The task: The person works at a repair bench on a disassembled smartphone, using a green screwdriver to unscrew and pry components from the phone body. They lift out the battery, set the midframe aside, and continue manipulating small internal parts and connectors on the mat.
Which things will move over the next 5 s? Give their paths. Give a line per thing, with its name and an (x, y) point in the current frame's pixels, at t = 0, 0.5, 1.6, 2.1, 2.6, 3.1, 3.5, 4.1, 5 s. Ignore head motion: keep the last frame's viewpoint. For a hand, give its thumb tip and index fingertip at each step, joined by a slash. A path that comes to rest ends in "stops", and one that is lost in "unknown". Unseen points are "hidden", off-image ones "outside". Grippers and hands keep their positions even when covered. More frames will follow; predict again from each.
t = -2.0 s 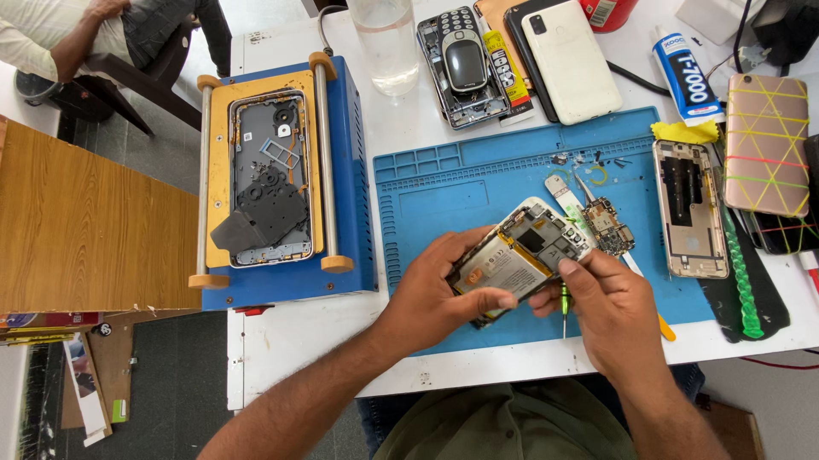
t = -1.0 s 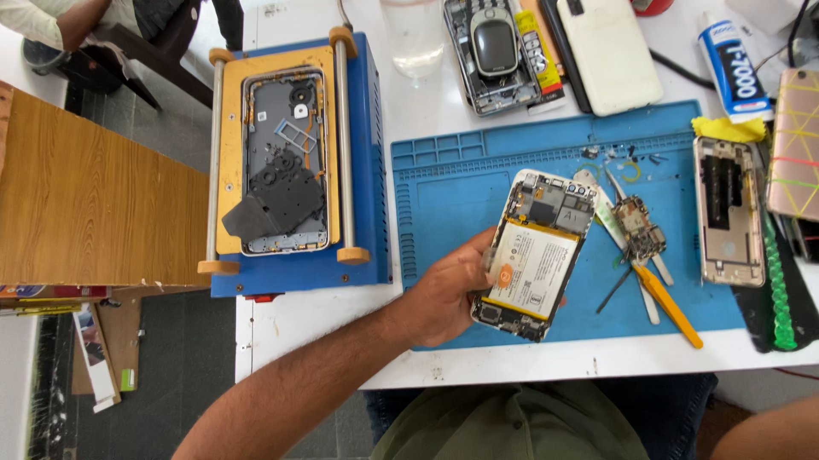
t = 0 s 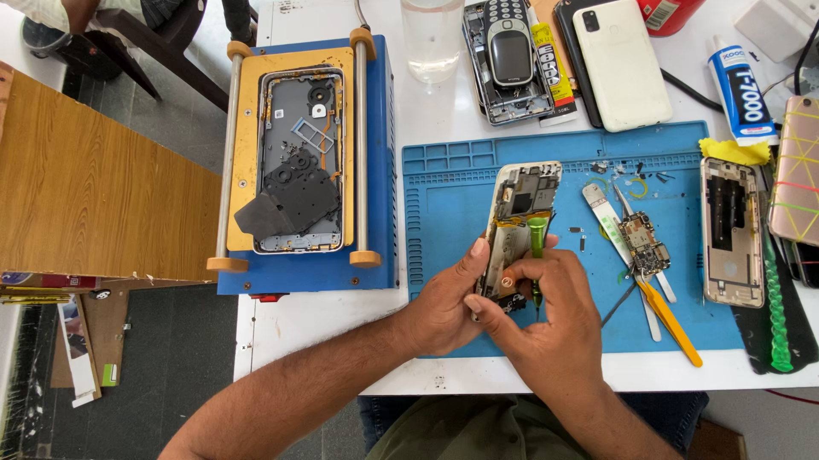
opened white smartphone body: (520, 235) (491, 235) (488, 234) (493, 236) (525, 408) (521, 302) (517, 301) (523, 302) (527, 295)
green screwdriver: (537, 256) (545, 252) (665, 220) (601, 285) (605, 342) (599, 247) (551, 300) (489, 295) hidden
white phone battery with yellow edges: (511, 259) (513, 265) (637, 212) (643, 224) stops
left hand: (478, 238)/(533, 229) (451, 220)/(517, 226) (443, 203)/(520, 207) (449, 202)/(526, 208) (537, 395)/(552, 395) (475, 354)/(479, 265) (463, 346)/(436, 255) (465, 345)/(430, 249) (466, 345)/(419, 247)
right hand: (479, 299)/(514, 276) (524, 287)/(528, 295) (650, 246)/(661, 244) (571, 310)/(576, 279) (594, 388)/(581, 351) (581, 282)/(579, 261) (535, 320)/(614, 252) (479, 305)/(494, 271) (454, 327)/(429, 291)

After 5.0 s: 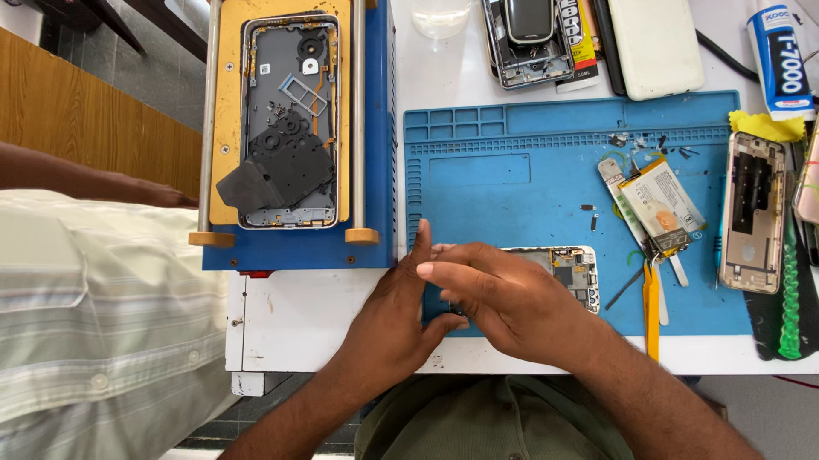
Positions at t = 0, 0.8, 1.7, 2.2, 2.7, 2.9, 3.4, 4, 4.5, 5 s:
green screwdriver: hidden hidden (476, 257) (509, 246) (491, 255) (496, 252) (494, 255) (531, 251) (596, 306) (604, 300)
left hand: (465, 324)/(419, 222) (465, 327)/(433, 232) (463, 319)/(455, 269) (452, 303)/(451, 275) (451, 301)/(448, 277) (452, 300)/(449, 276) (452, 301)/(448, 277) (449, 296)/(449, 276) (429, 289)/(435, 281) (460, 289)/(449, 285)
right hand: (453, 307)/(429, 270) (470, 296)/(437, 269) (467, 291)/(454, 239) (500, 274)/(542, 202) (486, 275)/(503, 217) (489, 276)/(509, 214) (487, 277)/(505, 219) (520, 278)/(588, 210) (575, 325)/(664, 272) (574, 323)/(577, 297)

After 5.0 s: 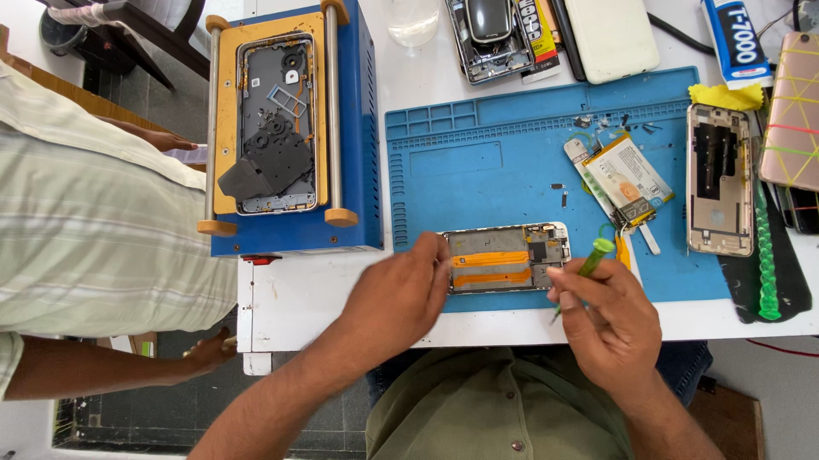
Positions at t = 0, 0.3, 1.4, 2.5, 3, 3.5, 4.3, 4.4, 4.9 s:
opened white smartphone body: (504, 258) (499, 251) (525, 251) stops
green screwdriver: (582, 273) (568, 273) (593, 230) (465, 210) hidden hidden (470, 206) (472, 203) (475, 186)
left hand: (447, 271)/(437, 268) (532, 282)/(533, 296) (482, 301)/(472, 194) (473, 304)/(456, 237) (473, 302)/(457, 238) (472, 299)/(459, 224) stops
right hand: (557, 298)/(555, 271) (533, 297)/(541, 273) (581, 250)/(665, 178) (454, 228)/(460, 175) (460, 228)/(434, 187) (477, 217)/(453, 177) (473, 216)/(463, 173) (471, 219)/(463, 165) (469, 220)/(487, 141)

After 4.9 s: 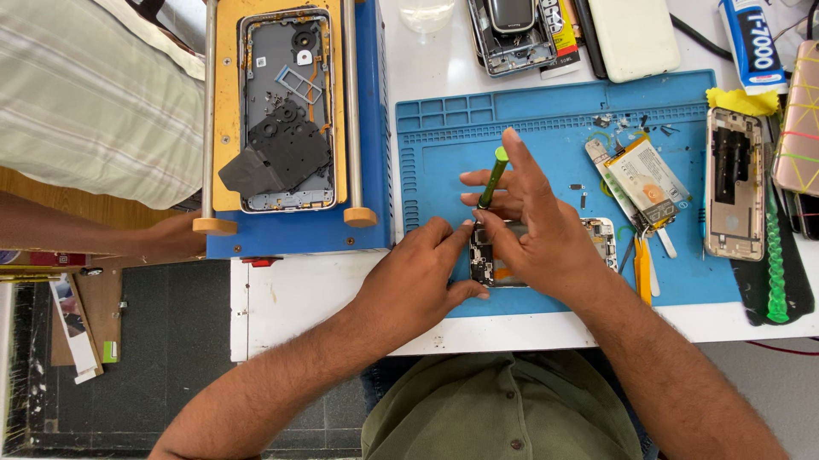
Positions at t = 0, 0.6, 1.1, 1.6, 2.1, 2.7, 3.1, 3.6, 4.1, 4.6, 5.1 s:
green screwdriver: (491, 184) (539, 148) outside (748, 213) (543, 273) (515, 289) (514, 287) (513, 286) (512, 284) (508, 292) (510, 279)
left hand: (483, 299)/(468, 224) (486, 301)/(470, 220) (484, 297)/(467, 213) (470, 292)/(470, 219) (470, 286)/(475, 216) (472, 284)/(476, 220) (466, 277)/(477, 219) (473, 290)/(475, 221) (470, 282)/(474, 222) (476, 292)/(474, 221) (479, 303)/(478, 220)
right hand: (482, 219)/(509, 138) (507, 195)/(509, 146) (778, 195)/outside (719, 227)/(753, 178) (517, 288)/(596, 239) (494, 302)/(525, 271) (499, 300)/(494, 279) (501, 288)/(497, 260) (507, 290)/(506, 256) (506, 291)/(500, 259) (496, 288)/(520, 244)

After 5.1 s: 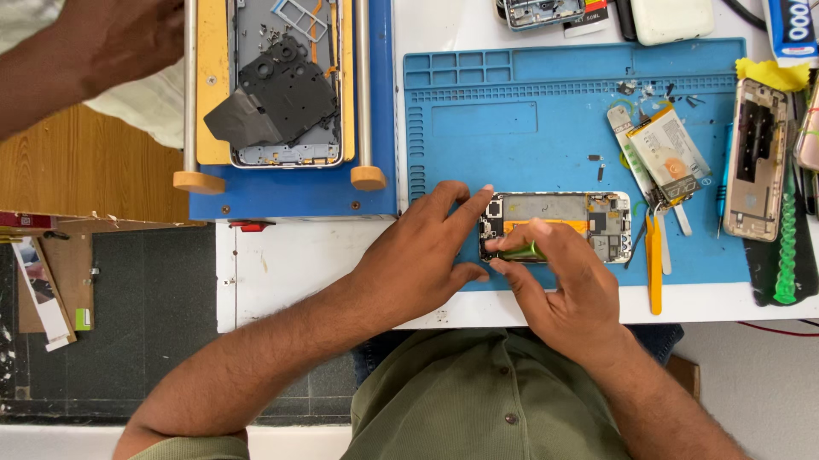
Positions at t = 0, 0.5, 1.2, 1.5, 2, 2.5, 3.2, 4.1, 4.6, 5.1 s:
green screwdriver: (521, 253) (547, 227) (499, 224) (497, 233) (491, 229) (505, 221) (514, 231) (750, 215) (529, 237) (565, 213)
left hand: (483, 279)/(486, 191) (487, 268)/(498, 186) (457, 252)/(489, 186) (438, 248)/(481, 196) (440, 246)/(469, 217) (441, 246)/(480, 201) (445, 242)/(479, 193) (473, 268)/(471, 189) (477, 263)/(476, 191) (486, 265)/(478, 194)
right hand: (503, 263)/(536, 215) (525, 259)/(615, 192) (489, 273)/(489, 247) (492, 269)/(491, 252) (494, 268)/(491, 251) (502, 263)/(498, 246) (508, 270)/(513, 254) (701, 238)/(714, 215) (510, 274)/(510, 241) (528, 235)/(618, 158)

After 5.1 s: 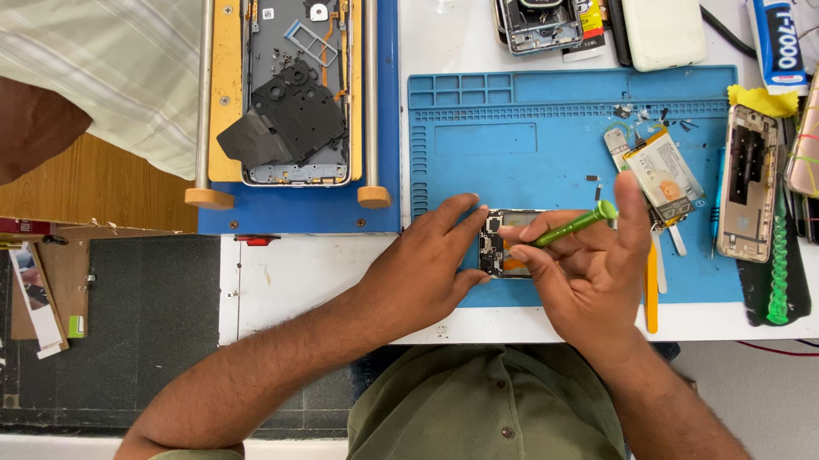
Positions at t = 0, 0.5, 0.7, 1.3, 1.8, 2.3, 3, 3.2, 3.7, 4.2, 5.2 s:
green screwdriver: (563, 231) (537, 237) (536, 238) hidden hidden hidden (518, 239) (519, 240) (514, 241) (537, 230) outside
left hand: (486, 280)/(478, 210) (487, 282)/(480, 211) (486, 282)/(479, 212) (485, 282)/(480, 213) (483, 281)/(481, 210) (475, 282)/(482, 210) (497, 287)/(484, 212) (498, 286)/(485, 208) (496, 286)/(488, 212) (498, 285)/(488, 211) (490, 255)/(489, 226)
right hand: (527, 251)/(614, 180) (510, 248)/(565, 196) (510, 249)/(564, 198) (496, 256)/(489, 227) (507, 253)/(498, 216) (518, 253)/(501, 230) (516, 255)/(523, 213) (510, 260)/(519, 210) (505, 262)/(517, 218) (520, 253)/(584, 188) (783, 212)/outside

